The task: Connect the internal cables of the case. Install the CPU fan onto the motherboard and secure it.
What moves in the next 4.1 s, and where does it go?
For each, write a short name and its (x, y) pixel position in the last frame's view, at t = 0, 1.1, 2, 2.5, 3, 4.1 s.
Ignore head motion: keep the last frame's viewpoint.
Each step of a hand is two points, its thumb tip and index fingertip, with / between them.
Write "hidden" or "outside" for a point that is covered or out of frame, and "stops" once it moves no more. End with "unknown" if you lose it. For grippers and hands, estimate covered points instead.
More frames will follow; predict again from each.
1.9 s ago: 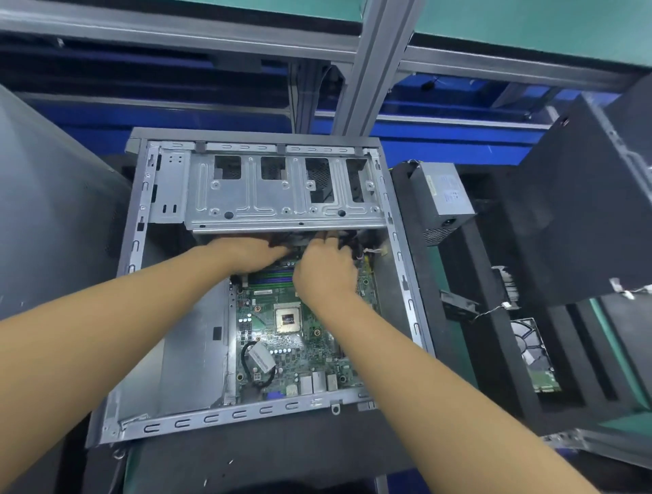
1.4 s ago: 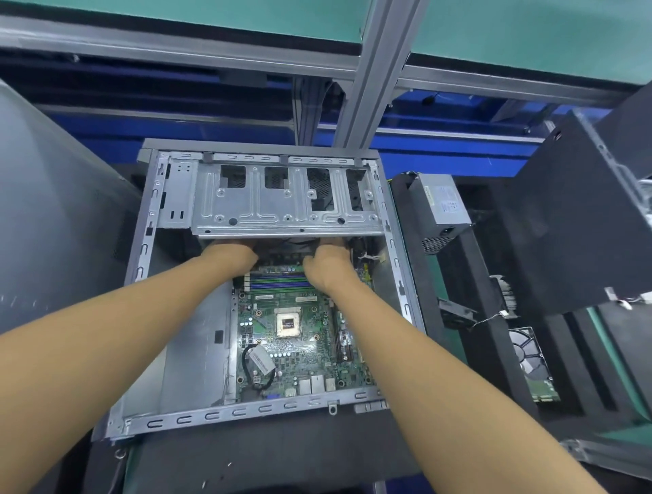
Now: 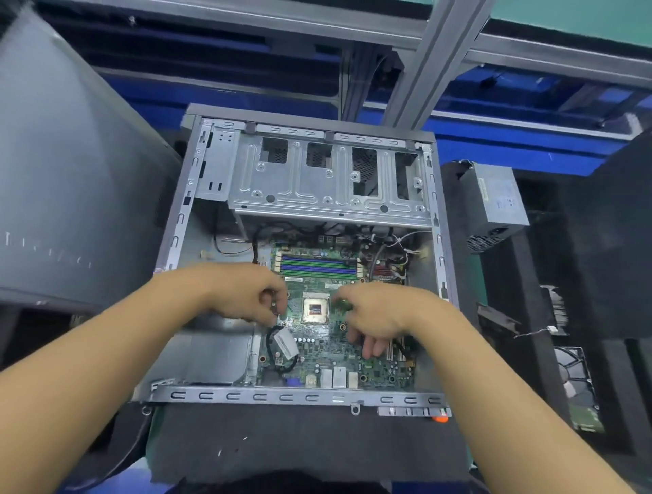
CPU fan with heatsink: (554, 309) (554, 309) (554, 309) (554, 309) (553, 302) (575, 334)
black cable with white label: (283, 346) (260, 364) (272, 363) hidden hidden hidden
left hand: (275, 322)/(283, 315) (230, 341)/(253, 362) (321, 336)/(331, 327) (481, 314)/(495, 325) (537, 314)/(538, 305) (547, 263)/(562, 263)
right hand: (350, 313)/(331, 299) (333, 372)/(324, 364) (363, 346)/(345, 333) (485, 335)/(459, 326) (565, 337)/(570, 296) (567, 369)/(610, 318)

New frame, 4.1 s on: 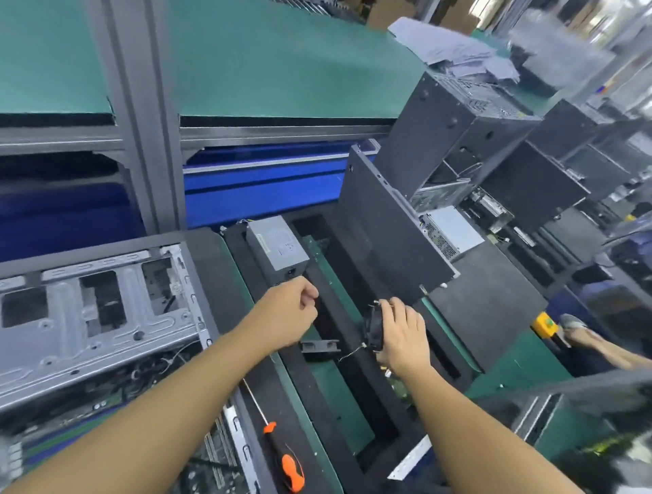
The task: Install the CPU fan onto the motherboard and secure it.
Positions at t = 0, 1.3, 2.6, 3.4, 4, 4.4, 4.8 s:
CPU fan with heatsink: (375, 326) (377, 299) (371, 293) (381, 279) (358, 252) (304, 238) (136, 304)
left hand: (307, 303)/(319, 296) (353, 329)/(351, 313) (387, 308)/(359, 289) (391, 285)/(380, 278) (365, 257)/(362, 267) (305, 251)/(302, 242) (121, 374)/(108, 293)
right hand: (377, 359)/(384, 305) (380, 335)/(388, 282) (394, 354)/(381, 343) (380, 335)/(376, 337) (396, 336)/(378, 322) (337, 286)/(317, 283) (151, 253)/(159, 213)

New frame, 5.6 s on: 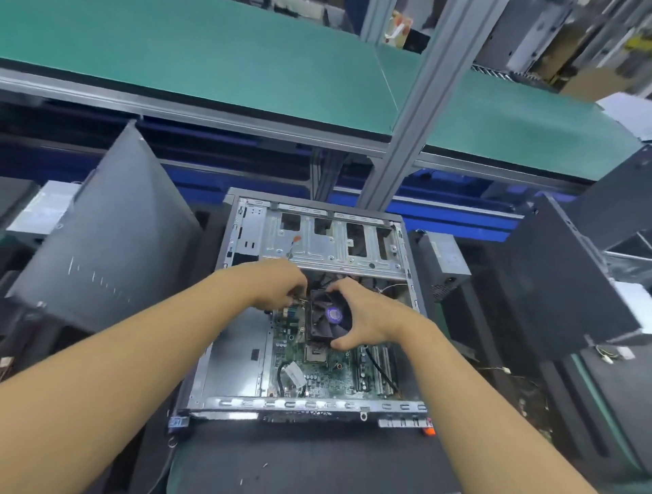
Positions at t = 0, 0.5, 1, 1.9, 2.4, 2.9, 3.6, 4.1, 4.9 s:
CPU fan with heatsink: (329, 316) (326, 335) (319, 340) (319, 342) (319, 342) (320, 344) (318, 351) stops
left hand: (289, 299)/(299, 296) (252, 310)/(264, 320) (271, 297)/(287, 298) (280, 312)/(276, 311) (279, 324)/(276, 317) (277, 326)/(277, 319) (276, 316)/(278, 310) (259, 339)/(257, 334) (265, 341)/(258, 337)
right hand: (329, 346)/(328, 289) (324, 364)/(323, 311) (317, 369)/(321, 319) (316, 370)/(317, 314) (316, 370)/(316, 315) (316, 372)/(317, 315) (278, 326)/(275, 311) (283, 325)/(282, 325) (284, 324)/(288, 325)

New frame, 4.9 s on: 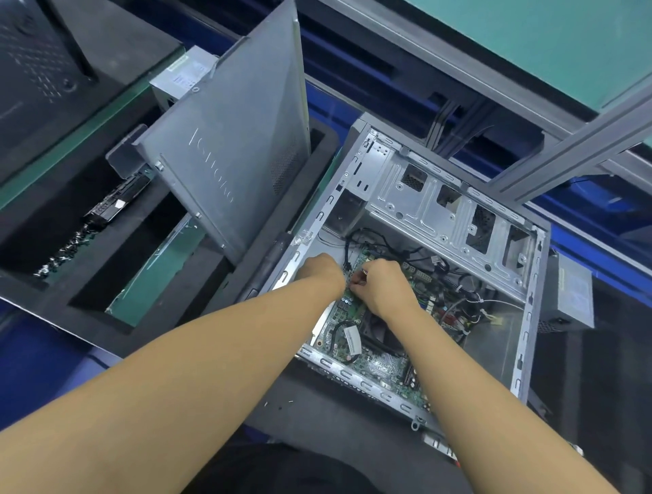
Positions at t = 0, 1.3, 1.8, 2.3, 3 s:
left hand: (332, 289)/(326, 283) (327, 289)/(328, 281) (347, 269)/(351, 267) (360, 239)/(361, 249) (353, 261)/(359, 252)
right hand: (357, 283)/(360, 285) (358, 280)/(367, 286) (358, 261)/(360, 264) (362, 251)/(362, 248) (363, 263)/(359, 264)

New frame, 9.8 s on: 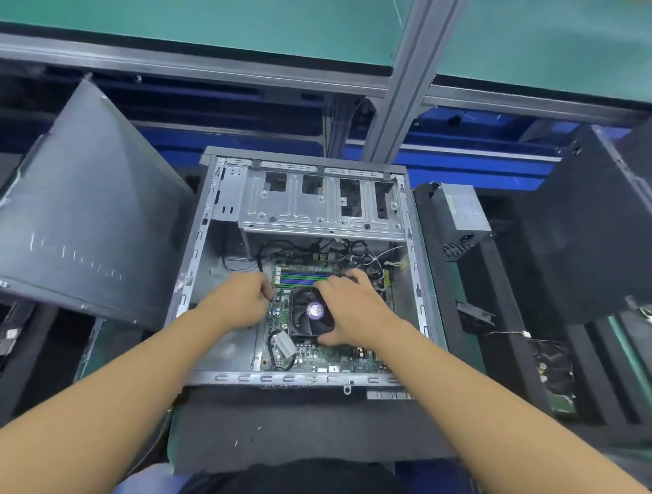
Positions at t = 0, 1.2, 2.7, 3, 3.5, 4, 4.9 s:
black corded electric screwdriver: (148, 407) (148, 407) (148, 407) (148, 407) (148, 407) (121, 405) outside
left hand: (259, 297)/(270, 299) (286, 327)/(276, 294) (197, 301)/(209, 301) (69, 372)/(79, 363) (105, 402)/(111, 397) (64, 412)/(70, 404) outside
right hand: (314, 339)/(318, 289) (313, 337)/(315, 276) (225, 314)/(208, 315) (141, 354)/(114, 362) (168, 381)/(159, 354) (175, 384)/(157, 375) outside

